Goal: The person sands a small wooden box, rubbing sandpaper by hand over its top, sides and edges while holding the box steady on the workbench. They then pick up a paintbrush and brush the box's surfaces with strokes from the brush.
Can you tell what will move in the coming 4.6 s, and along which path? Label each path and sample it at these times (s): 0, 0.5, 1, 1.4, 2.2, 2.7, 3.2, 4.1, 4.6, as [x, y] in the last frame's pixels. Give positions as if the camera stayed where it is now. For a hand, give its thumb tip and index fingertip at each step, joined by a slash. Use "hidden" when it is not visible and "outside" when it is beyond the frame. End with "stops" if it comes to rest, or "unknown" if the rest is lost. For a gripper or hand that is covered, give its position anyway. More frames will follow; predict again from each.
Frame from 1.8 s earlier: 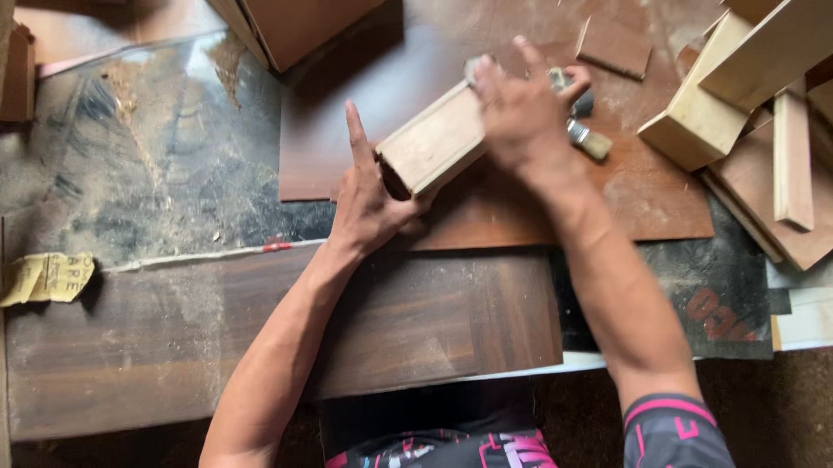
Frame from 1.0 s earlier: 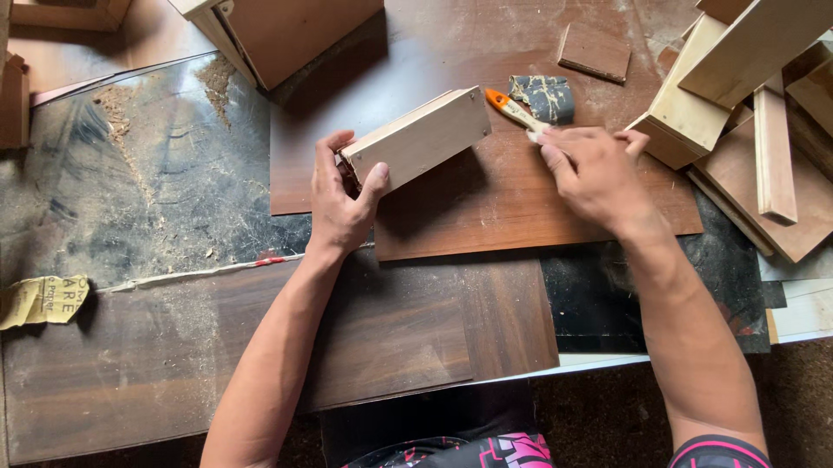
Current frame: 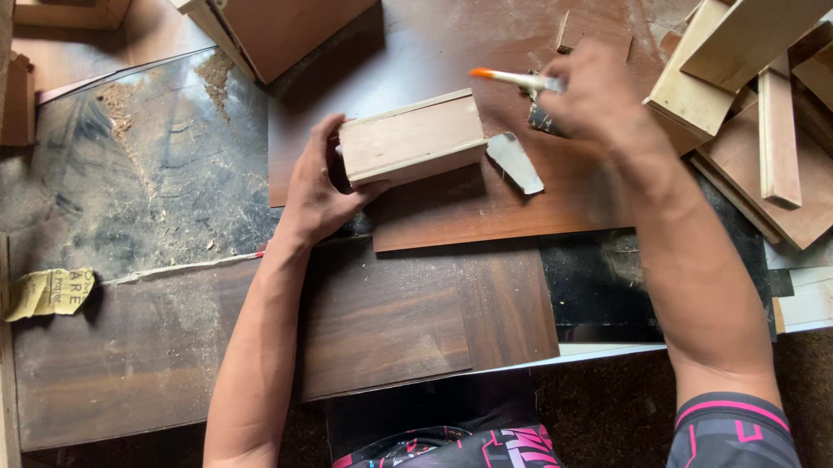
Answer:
small wooden box: [413, 139] [421, 148] [421, 152] [423, 151] [426, 154] [431, 153] stops
orange-handled paintbrush: [527, 81] [524, 50] [531, 32] [531, 75] [511, 86] [491, 96] [487, 103] [469, 54] [463, 49]
left hand: [391, 185]/[347, 109] [394, 190]/[357, 117] [390, 195]/[358, 118] [392, 197]/[358, 121] [395, 198]/[361, 122] [398, 197]/[364, 121] stops
right hand: [542, 92]/[543, 80] [525, 42]/[518, 37] [518, 59]/[510, 49] [513, 97]/[506, 92] [501, 108]/[488, 109] [485, 115]/[474, 114] [483, 118]/[470, 121] [460, 76]/[459, 75] [453, 65]/[448, 69]

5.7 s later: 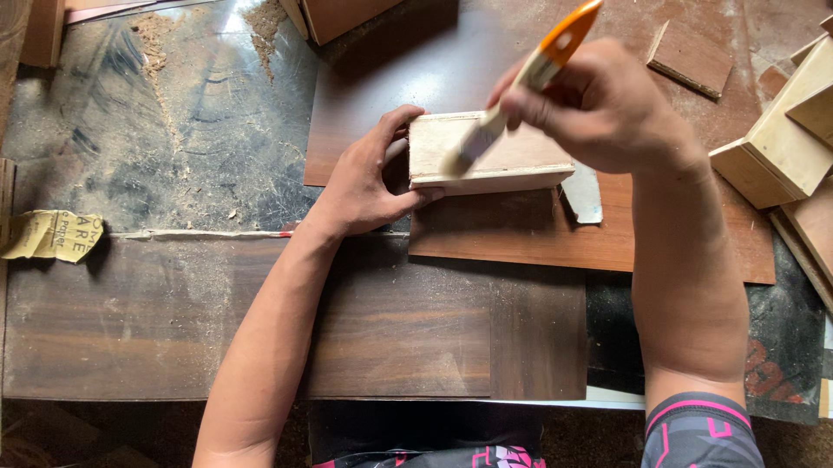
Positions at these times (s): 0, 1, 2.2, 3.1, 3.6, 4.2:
orange-handled paintbrush: [523, 88] [473, 111] [497, 94] [542, 51] [544, 81] [617, 49]
left hand: [441, 193]/[425, 106] [441, 208]/[424, 101] [430, 192]/[420, 122] [422, 197]/[423, 132] [420, 200]/[422, 133] [422, 193]/[413, 102]
right hand: [503, 101]/[495, 105] [458, 119]/[459, 120] [488, 93]/[492, 105] [524, 63]/[538, 76] [541, 80]/[555, 100] [604, 49]/[620, 55]

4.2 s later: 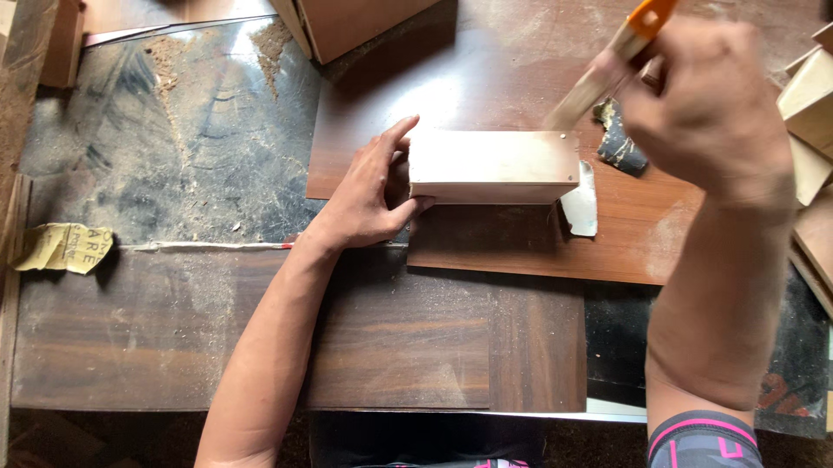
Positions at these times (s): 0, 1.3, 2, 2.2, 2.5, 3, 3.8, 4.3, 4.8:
small wooden box: [493, 166] [482, 162] [481, 168] [482, 169] [483, 169] [484, 169] [481, 169] [481, 169] [475, 173]
orange-handled paintbrush: [609, 65] [643, 51] [591, 83] [580, 61] [560, 63] [525, 68] [484, 88] [494, 86] [500, 115]
left hand: [422, 205]/[413, 117] [433, 211]/[409, 124] [428, 209]/[409, 117] [428, 208]/[411, 118] [428, 209]/[412, 119] [432, 210]/[415, 123] [438, 211]/[421, 125] [436, 210]/[414, 116] [430, 210]/[418, 131]
right hand: [596, 65]/[612, 71] [628, 74]/[633, 68] [565, 115]/[563, 119] [554, 85]/[563, 95] [535, 87]/[541, 98] [503, 87]/[511, 89] [471, 101]/[469, 97] [481, 105]/[484, 102] [486, 118]/[486, 117]

